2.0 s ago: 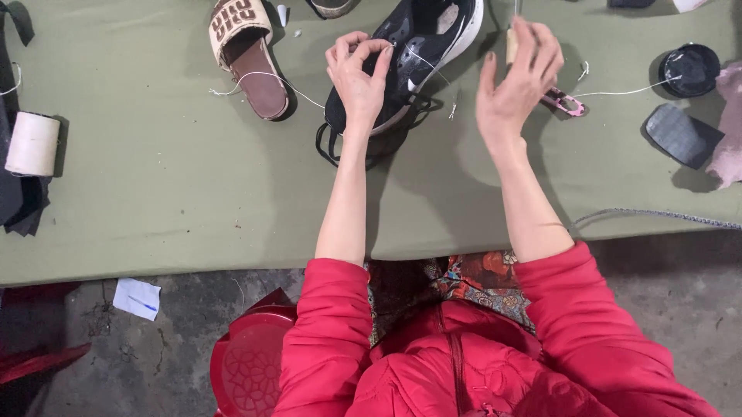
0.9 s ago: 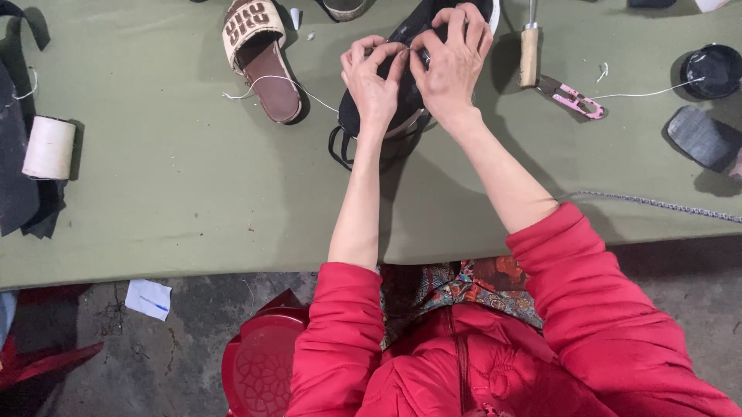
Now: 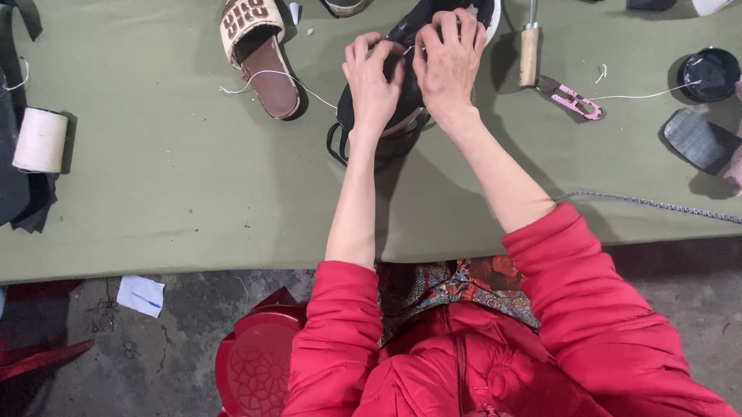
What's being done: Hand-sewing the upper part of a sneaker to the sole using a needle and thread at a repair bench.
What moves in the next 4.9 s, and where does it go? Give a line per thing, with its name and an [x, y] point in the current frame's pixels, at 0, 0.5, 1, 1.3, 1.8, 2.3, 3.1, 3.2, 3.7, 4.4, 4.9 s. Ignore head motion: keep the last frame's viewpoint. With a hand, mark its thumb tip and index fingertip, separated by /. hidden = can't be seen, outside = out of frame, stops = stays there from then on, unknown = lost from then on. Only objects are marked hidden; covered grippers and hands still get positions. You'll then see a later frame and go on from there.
white sewing thread: [409, 49] [412, 49] [426, 54] [425, 57] [415, 53] stops
left hand: [395, 63]/[400, 52] [403, 54]/[403, 54] [406, 51]/[406, 57] [407, 52]/[407, 57] [406, 50]/[408, 56] [406, 52]/[408, 56] [393, 70]/[416, 54] [393, 71]/[417, 55] [394, 63]/[407, 57] [406, 57]/[405, 63] [401, 59]/[404, 71]
right hand: [424, 39]/[425, 41] [423, 42]/[424, 42] [447, 57]/[461, 48] [440, 59]/[446, 61] [425, 50]/[429, 57] [420, 48]/[426, 56] [422, 44]/[421, 61] [417, 45]/[421, 60] [424, 46]/[423, 59] [422, 48]/[425, 59] [427, 53]/[430, 48]

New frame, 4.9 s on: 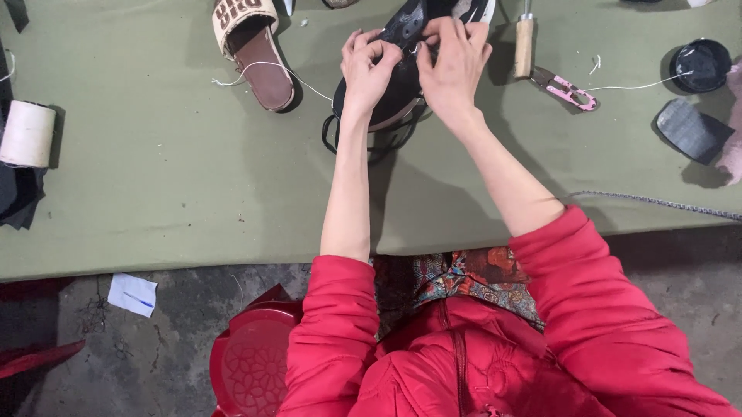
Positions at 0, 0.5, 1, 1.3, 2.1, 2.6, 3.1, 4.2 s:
black sneaker with white sole: [409, 58] [409, 57] [409, 57] [410, 56] [407, 61] [438, 79] [451, 77] [433, 83]
white sewing thread: [412, 47] [409, 48] [408, 51] [423, 59] [412, 50] [356, 69] [325, 80] [402, 49]
left hand: [397, 53]/[400, 65] [400, 51]/[402, 58] [400, 50]/[402, 57] [401, 51]/[404, 54] [402, 61]/[407, 57] [399, 77]/[420, 48] [430, 49]/[434, 46] outside/[379, 26]
right hand: [423, 47]/[426, 41] [416, 62]/[416, 67] [409, 67]/[409, 70] [472, 38]/[470, 47] [417, 44]/[425, 56] [466, 88]/[467, 91] [475, 100]/[471, 83] [463, 104]/[461, 91]

